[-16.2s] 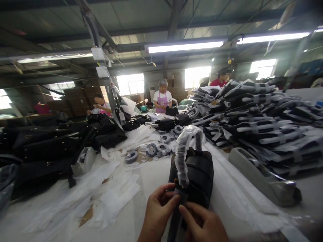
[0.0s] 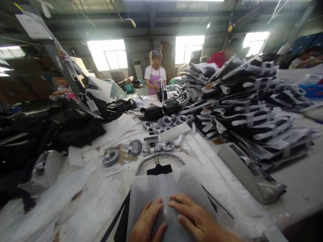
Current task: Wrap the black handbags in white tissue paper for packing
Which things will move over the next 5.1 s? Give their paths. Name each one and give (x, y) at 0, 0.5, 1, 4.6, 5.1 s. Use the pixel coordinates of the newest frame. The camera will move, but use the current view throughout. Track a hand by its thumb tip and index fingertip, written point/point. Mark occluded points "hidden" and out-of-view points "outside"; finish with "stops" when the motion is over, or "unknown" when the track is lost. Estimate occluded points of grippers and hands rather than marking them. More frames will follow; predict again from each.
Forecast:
black handbag with wrapped handle: (163, 202) (161, 199) (161, 199) (161, 189) (160, 186)
white tissue paper sheet: (169, 205) (168, 203) (168, 203) (165, 194) (165, 191)
left hand: (163, 224)/(161, 207) (161, 224)/(162, 214) (161, 223)/(162, 213) unknown
right hand: (178, 224)/(166, 208) (178, 220)/(166, 214) (173, 217)/(164, 210) (178, 186)/(169, 180) (180, 181)/(167, 177)

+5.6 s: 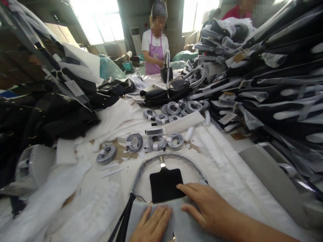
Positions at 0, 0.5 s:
black handbag with wrapped handle: (169, 212) (172, 221)
white tissue paper sheet: (174, 225) (177, 241)
left hand: outside/(170, 213) outside/(178, 223)
right hand: (185, 208)/(178, 191) outside/(180, 214)

